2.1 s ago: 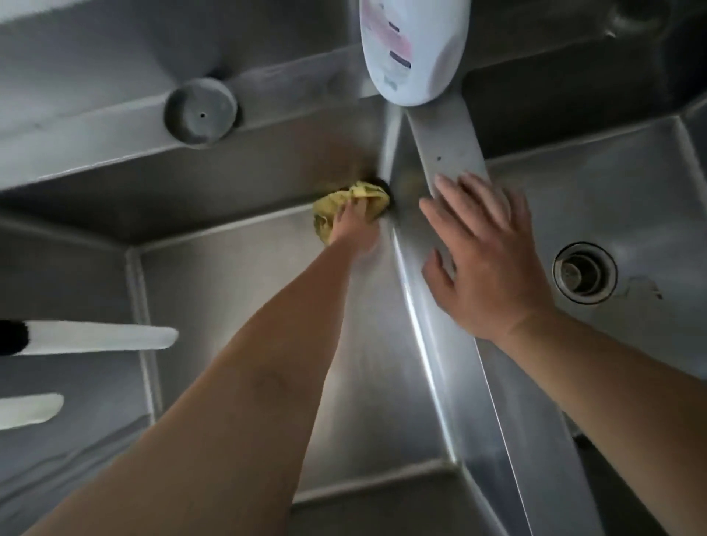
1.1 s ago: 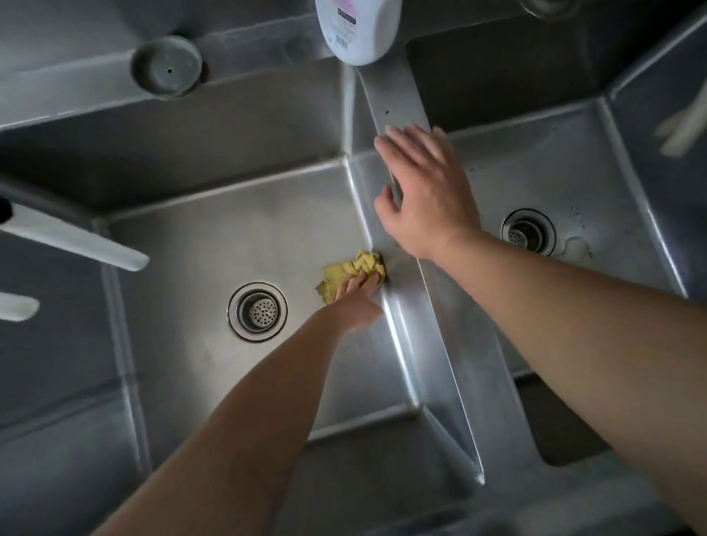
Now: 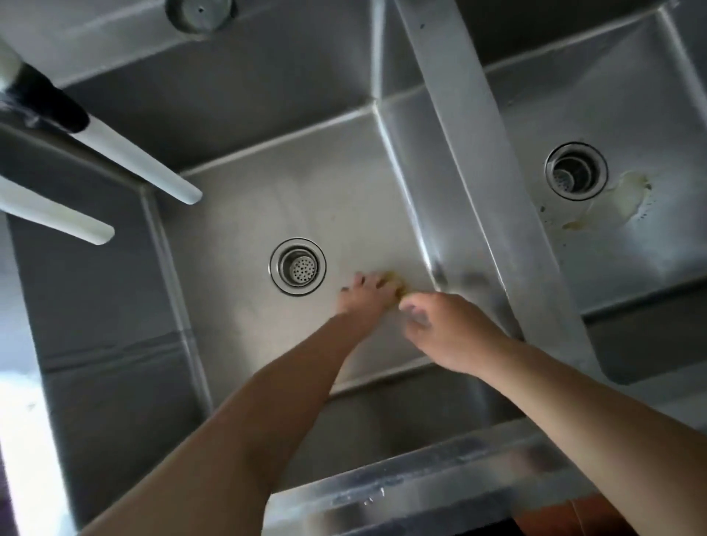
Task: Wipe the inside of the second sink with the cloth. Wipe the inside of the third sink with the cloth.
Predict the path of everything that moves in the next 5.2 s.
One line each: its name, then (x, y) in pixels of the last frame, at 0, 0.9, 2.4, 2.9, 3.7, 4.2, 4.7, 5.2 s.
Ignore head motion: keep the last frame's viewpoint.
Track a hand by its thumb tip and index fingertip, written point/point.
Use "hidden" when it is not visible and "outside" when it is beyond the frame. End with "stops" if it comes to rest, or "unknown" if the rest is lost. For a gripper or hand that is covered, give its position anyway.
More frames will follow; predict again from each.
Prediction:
yellow cleaning cloth: (389, 283) (354, 273) outside outside outside outside (612, 191) (482, 114)
left hand: (380, 293)/(393, 268) (361, 310)/(365, 271) outside outside outside outside (557, 122)/(503, 83) (526, 164)/(486, 118)
right hand: (406, 319)/(399, 309) (405, 317)/(409, 281) outside outside outside outside (607, 183)/(602, 185) (502, 119)/(492, 109)

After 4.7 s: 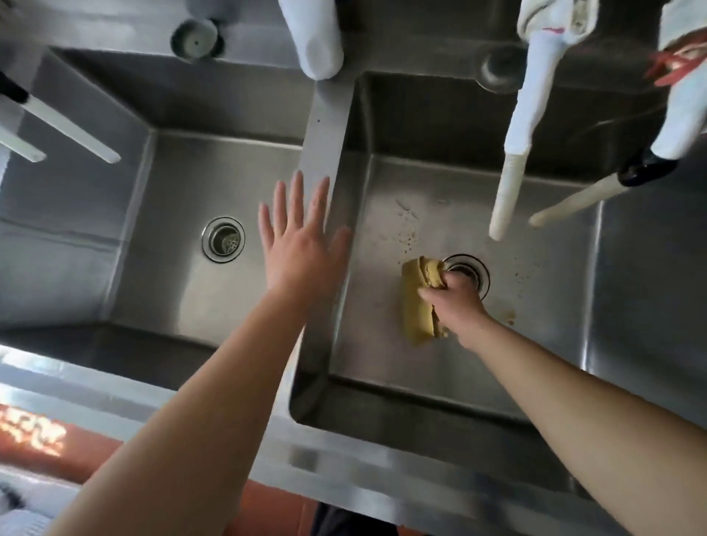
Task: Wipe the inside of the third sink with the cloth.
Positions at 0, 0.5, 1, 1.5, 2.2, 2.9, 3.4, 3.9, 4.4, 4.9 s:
yellow cleaning cloth: (422, 298) (408, 195) (367, 319) (431, 168) (378, 254) (344, 374) (460, 337) (554, 258) (522, 182) (413, 225)
left hand: (343, 224)/(323, 181) (336, 243)/(323, 198) (334, 244)/(324, 197) (330, 249)/(325, 198) (329, 248)/(322, 199) (328, 247)/(326, 196) (333, 253)/(329, 201) (405, 307)/(406, 274) (364, 330)/(368, 286) (361, 333)/(370, 290)
right hand: (420, 291)/(419, 290) (417, 207)/(419, 195) (365, 316)/(361, 317) (429, 166)/(438, 163) (373, 276)/(365, 267) (356, 377)/(353, 372) (460, 329)/(450, 323) (550, 246)/(549, 243) (506, 203)/(537, 180) (417, 240)/(410, 218)

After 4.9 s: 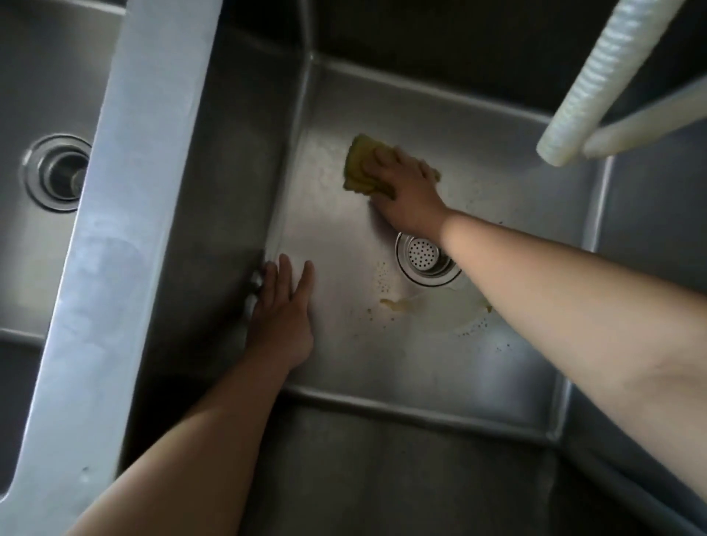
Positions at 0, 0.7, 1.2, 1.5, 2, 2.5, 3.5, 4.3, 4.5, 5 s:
yellow cleaning cloth: (370, 166) (364, 309) (346, 351) (407, 265) (524, 276) (497, 402) (415, 263) (524, 372) (497, 350) (529, 350)
left hand: (291, 319)/(306, 258) (302, 316)/(311, 255) (302, 319)/(312, 254) (302, 318)/(312, 254) (306, 319)/(313, 256) (302, 323)/(314, 255) (307, 321)/(315, 254) (338, 312)/(325, 255) (445, 348)/(464, 275) (516, 346)/(525, 329)
right hand: (374, 188)/(366, 156) (364, 336)/(369, 294) (388, 381)/(380, 376) (425, 292)/(417, 282) (536, 288)/(534, 277) (485, 416)/(492, 413) (418, 266)/(419, 251) (521, 374)/(530, 355) (500, 364)/(506, 348) (540, 376)/(561, 369)

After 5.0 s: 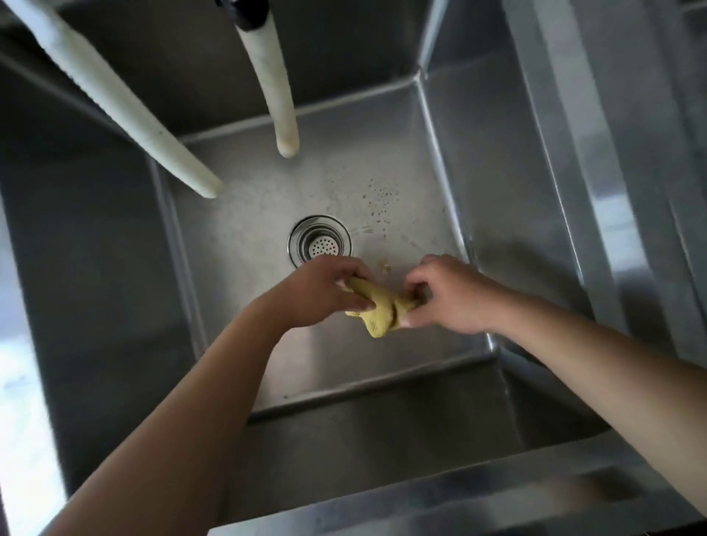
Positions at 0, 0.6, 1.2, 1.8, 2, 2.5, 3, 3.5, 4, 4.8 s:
yellow cleaning cloth: (379, 306) (332, 199) (323, 131) (394, 230) (394, 279) (384, 308) (418, 176) (442, 174) (477, 313) (418, 374)
left hand: (371, 307)/(373, 291) (305, 200)/(302, 189) (338, 146)/(306, 111) (413, 263)/(403, 228) (407, 310)/(401, 281) (382, 333)/(404, 297) (411, 177)/(409, 161) (450, 206)/(434, 162) (470, 338)/(478, 299) (396, 386)/(399, 376)
right hand: (392, 323)/(404, 310) (349, 176)/(355, 167) (477, 148)/(469, 109) (506, 306)/(498, 280) (498, 326)/(499, 295) (492, 326)/(514, 312) (488, 331)/(490, 283) (545, 273)/(562, 203) (550, 273)/(576, 189) (544, 289)/(560, 205)

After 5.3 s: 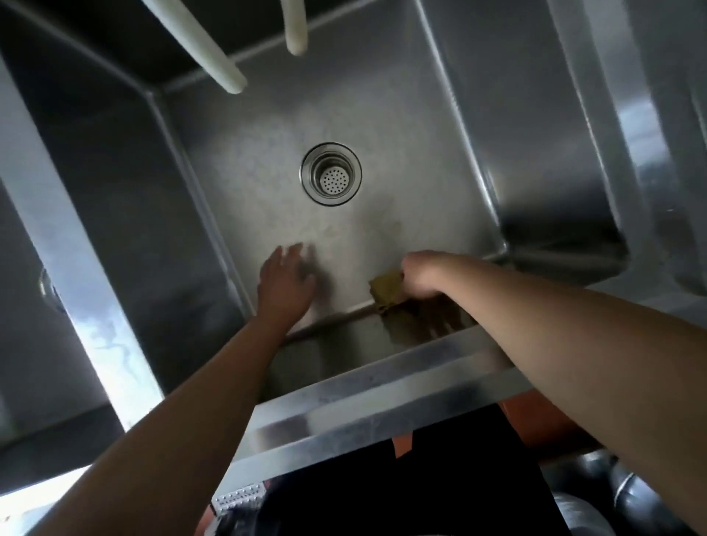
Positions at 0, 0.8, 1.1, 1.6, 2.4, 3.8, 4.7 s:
yellow cleaning cloth: (390, 290) (378, 254) (340, 200) (435, 215) (306, 120) (344, 185) (381, 300)
left hand: (311, 274)/(302, 247) (290, 294)/(277, 257) (296, 288)/(279, 254) (301, 273)/(282, 254) (294, 275)/(280, 251) (297, 277)/(282, 249) (367, 300)/(374, 286)
right hand: (400, 295)/(409, 290) (385, 244)/(375, 239) (352, 193)/(343, 187) (438, 210)/(439, 207) (321, 115)/(312, 107) (360, 185)/(349, 169) (387, 319)/(389, 286)

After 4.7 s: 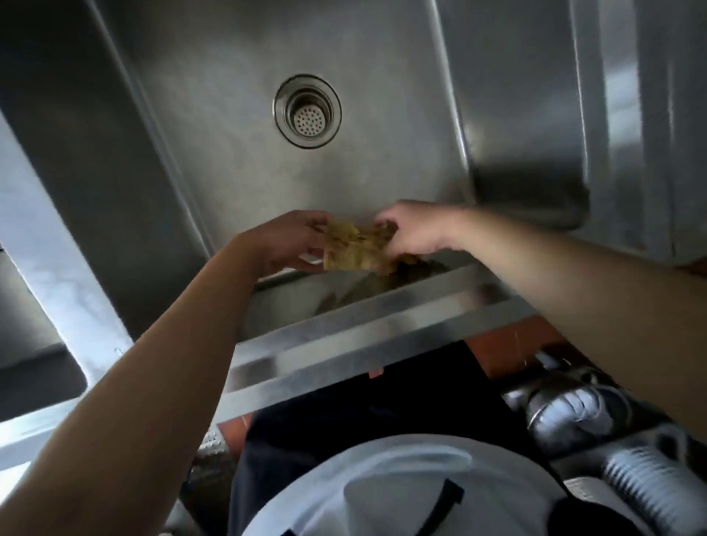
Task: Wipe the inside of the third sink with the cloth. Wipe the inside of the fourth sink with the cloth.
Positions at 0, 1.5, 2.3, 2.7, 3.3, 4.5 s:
yellow cleaning cloth: (357, 246) (409, 139) (297, 202) (286, 197) (343, 130) outside
left hand: (343, 247)/(350, 233) (284, 239)/(262, 211) (261, 214)/(243, 201) (253, 215)/(222, 192) (260, 219)/(235, 195) outside
right hand: (364, 264)/(364, 234) (427, 146)/(418, 119) (313, 189)/(292, 199) (311, 214)/(278, 217) (341, 123)/(320, 114) outside

